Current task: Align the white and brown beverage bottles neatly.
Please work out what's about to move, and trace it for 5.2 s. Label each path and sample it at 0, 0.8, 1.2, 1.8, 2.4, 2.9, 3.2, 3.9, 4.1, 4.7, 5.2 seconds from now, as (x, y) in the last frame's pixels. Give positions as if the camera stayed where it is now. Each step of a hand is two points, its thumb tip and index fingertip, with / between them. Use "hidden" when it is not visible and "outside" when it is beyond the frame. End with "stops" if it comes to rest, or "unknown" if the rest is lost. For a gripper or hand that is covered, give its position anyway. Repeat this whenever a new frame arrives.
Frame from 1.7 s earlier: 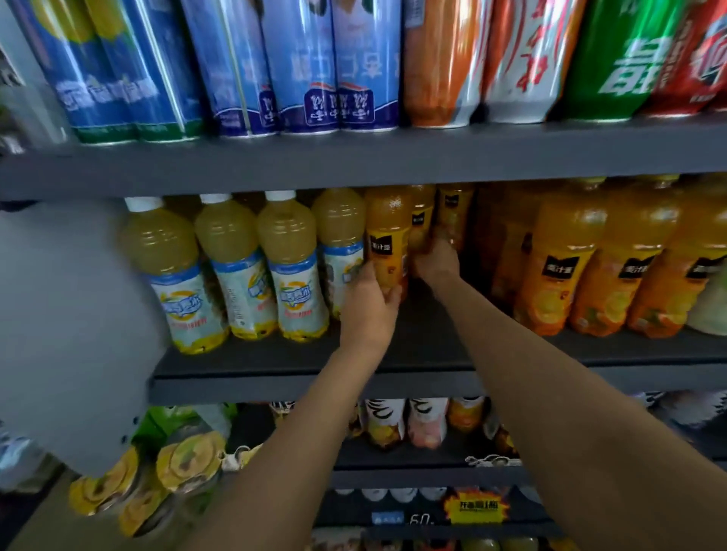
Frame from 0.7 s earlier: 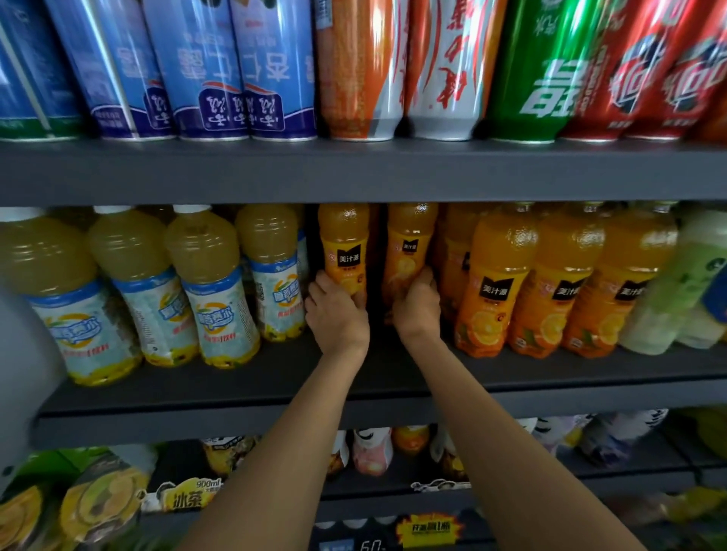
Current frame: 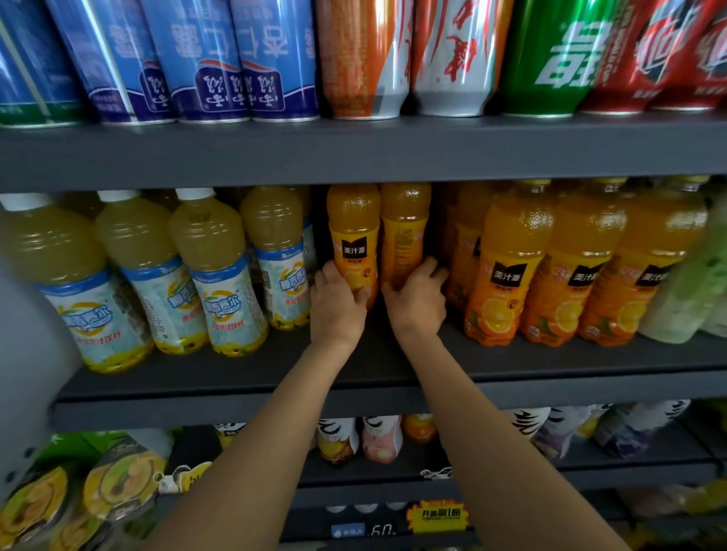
orange juice bottle: (354, 242) (354, 242) (363, 253) (390, 260) (455, 259) stops
orange juice bottle: (403, 235) (413, 234) (424, 237) (416, 240) stops
orange juice bottle: (380, 222) (380, 222) (380, 222) (380, 222) (380, 222) (380, 222) (360, 215) (347, 240) (361, 244) (369, 232) (372, 230)
left hand: (364, 286)/(335, 261) (364, 287)/(333, 259) (371, 299)/(351, 265) (398, 308)/(378, 269) (456, 316)/(425, 272) (330, 300)/(313, 273) (326, 306)/(331, 286) (329, 294)/(329, 285) (383, 292)/(361, 266) (383, 262)/(354, 248) (384, 278)/(351, 259)
right hand: (386, 279)/(426, 258) (392, 278)/(431, 263) (402, 281)/(442, 268) (453, 305)/(462, 305) (490, 320)/(526, 302) (346, 296)/(364, 283) (345, 253)/(374, 239) (340, 286)/(372, 275) (360, 312)/(384, 292) (430, 325)/(422, 321) (442, 309)/(437, 310)

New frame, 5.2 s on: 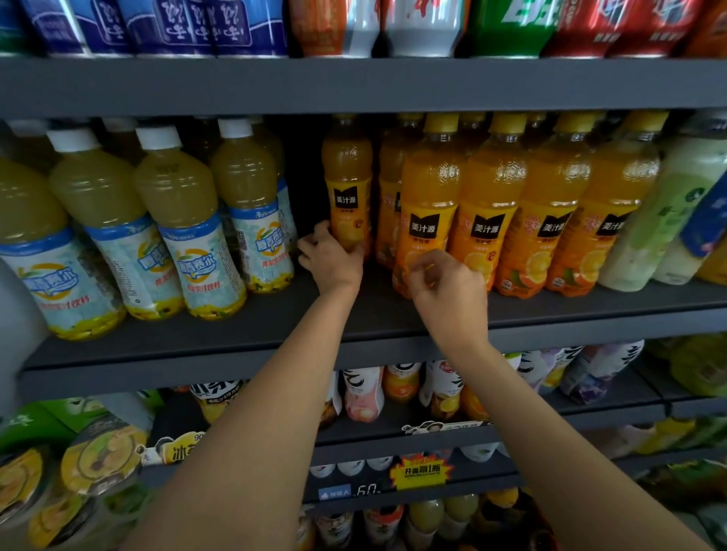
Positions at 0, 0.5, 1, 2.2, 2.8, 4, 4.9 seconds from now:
orange juice bottle: (348, 189) (350, 189) (369, 186) (375, 184) (380, 188) hidden hidden
yellow drink bottle with white cap: (253, 207) (253, 207) (253, 207) (253, 207) (253, 207) (254, 215) (247, 231)
left hand: (362, 240)/(328, 223) (364, 236)/(331, 223) (370, 232)/(359, 207) (382, 237)/(378, 213) (406, 254)/(401, 230) (203, 270)/(162, 250) (264, 261)/(224, 247)
right hand: (418, 264)/(414, 265) (401, 261)/(445, 250) (403, 259)/(450, 241) (404, 259)/(447, 244) (418, 264)/(448, 244) (245, 272)/(276, 234) (257, 294)/(262, 257)

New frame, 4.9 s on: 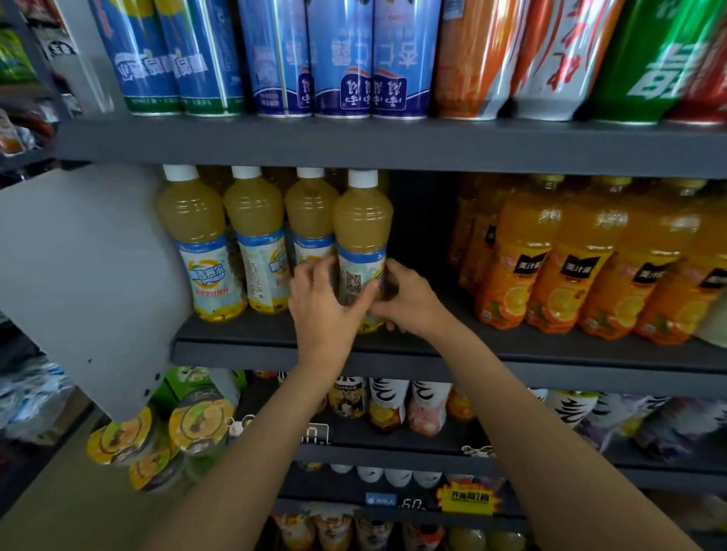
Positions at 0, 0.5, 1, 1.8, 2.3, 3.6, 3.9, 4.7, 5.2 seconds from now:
yellow drink bottle with white cap: (312, 236) (312, 235) (313, 234) (313, 233) (312, 232) (315, 240) (315, 240) (315, 240) (327, 238)
yellow drink bottle with white cap: (362, 250) (362, 251) (361, 252) (362, 248) (360, 247) (414, 239) stops
yellow drink bottle with white cap: hidden (385, 215) (408, 224) (407, 222) (408, 221) hidden hidden (398, 220) (398, 220)
left hand: (376, 277)/(336, 260) (373, 279)/(339, 270) (372, 281)/(340, 267) (369, 278)/(340, 263) (368, 280)/(341, 261) (419, 263)/(392, 249) (420, 263)/(394, 245) (385, 271)/(373, 238) (310, 292)/(301, 257)
right hand: (358, 303)/(362, 272) (374, 245)/(379, 242) (385, 270)/(421, 244) (389, 262)/(412, 240) (391, 260)/(419, 229) (414, 294)/(423, 268) (404, 294)/(426, 269) (412, 287)/(431, 270) (310, 280)/(342, 272)

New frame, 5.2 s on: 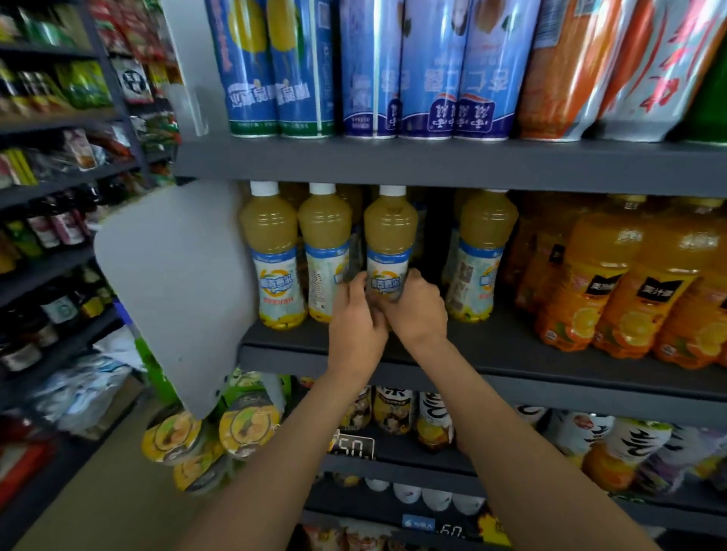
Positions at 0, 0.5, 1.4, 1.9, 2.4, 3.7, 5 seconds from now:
yellow drink bottle with white cap: (390, 252) (489, 269) (522, 273) (498, 270) stops
yellow drink bottle with white cap: (479, 256) (480, 254) (482, 251) (465, 249) stops
left hand: (372, 304)/(363, 270) (488, 345)/(458, 280) (477, 288)/(464, 273) (463, 290)/(458, 266) (450, 308)/(452, 281) (341, 280)/(305, 257) (345, 284)/(307, 259)
right hand: (372, 292)/(401, 286) (464, 317)/(494, 298) (494, 316)/(528, 299) (475, 313)/(504, 297) (482, 313)/(515, 291) (387, 262)/(420, 258) (385, 283)/(424, 272)

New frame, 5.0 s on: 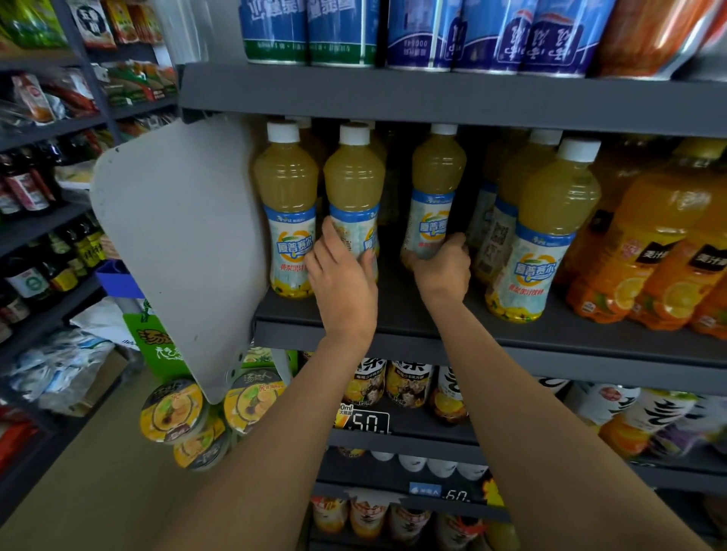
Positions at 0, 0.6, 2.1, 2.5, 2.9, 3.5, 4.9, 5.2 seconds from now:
yellow drink bottle with white cap: (289, 212) (289, 212) (305, 209) (327, 211) (287, 208) (281, 207) (286, 205) (302, 215)
yellow drink bottle with white cap: (354, 204) (356, 204) (458, 216) stops
yellow drink bottle with white cap: hidden hidden (380, 208) (387, 214) (362, 213) (347, 206) (395, 197) (395, 197)
yellow drink bottle with white cap: hidden hidden hidden hidden hidden (311, 183) (318, 179) (346, 206)
left hand: (367, 252)/(325, 223) (365, 253)/(325, 215) (322, 250)/(281, 222) (345, 249)/(312, 218) (306, 249)/(262, 221) (303, 265)/(260, 231) (306, 274)/(264, 235) (309, 272)/(277, 226)
right hand: (406, 251)/(447, 239) (382, 241)/(406, 235) (356, 249)/(387, 242) (369, 264)/(398, 238) (336, 255)/(367, 233) (325, 257)/(364, 230) (309, 237)/(317, 214) (335, 247)/(350, 236)

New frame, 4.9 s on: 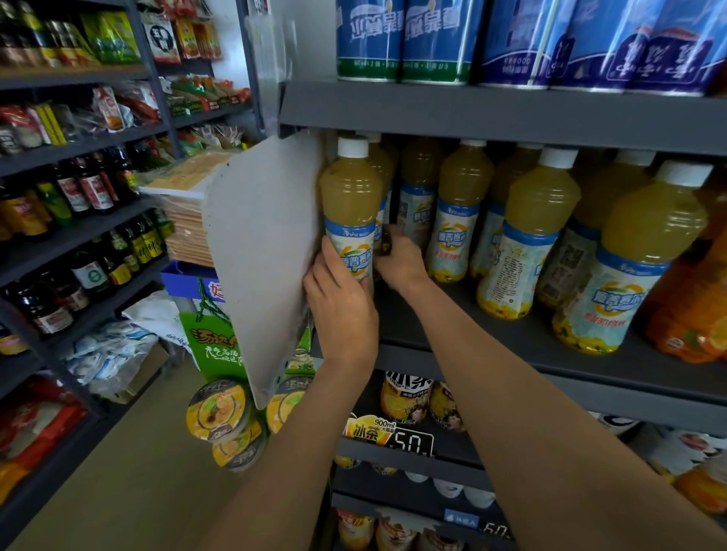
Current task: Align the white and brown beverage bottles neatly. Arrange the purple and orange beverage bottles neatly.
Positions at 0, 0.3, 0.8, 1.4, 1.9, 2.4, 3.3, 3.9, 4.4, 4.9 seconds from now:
yellow drink bottle with white cap: (351, 218) (367, 229) (410, 230) (409, 230) (407, 235) (407, 235) (407, 235) (409, 229) (400, 228) (345, 227)
yellow drink bottle with white cap: (528, 236) (528, 236) (528, 236) (528, 236) (527, 237) (539, 244) (535, 243) (539, 250) stops
yellow drink bottle with white cap: (630, 261) (630, 261) (630, 261) (630, 261) (630, 261) (630, 261) (608, 261) (622, 260) stops
yellow drink bottle with white cap: (381, 193) (409, 221) (468, 234) stops
left hand: (364, 287)/(326, 247) (369, 286)/(340, 239) (412, 282)/(381, 231) (410, 280)/(381, 229) (468, 307)/(463, 268) (549, 272)/(508, 245) (550, 297)/(504, 243) (450, 282)/(429, 248) (407, 282)/(375, 254) (353, 282)/(324, 255)
right hand: (366, 250)/(374, 228) (393, 262)/(408, 251) (447, 283)/(468, 269) (445, 283)/(487, 266) (495, 281)/(541, 267) (517, 302)/(548, 272) (563, 302)/(615, 300) (545, 277)/(573, 263) (412, 280)/(424, 269) (381, 231)/(409, 207)

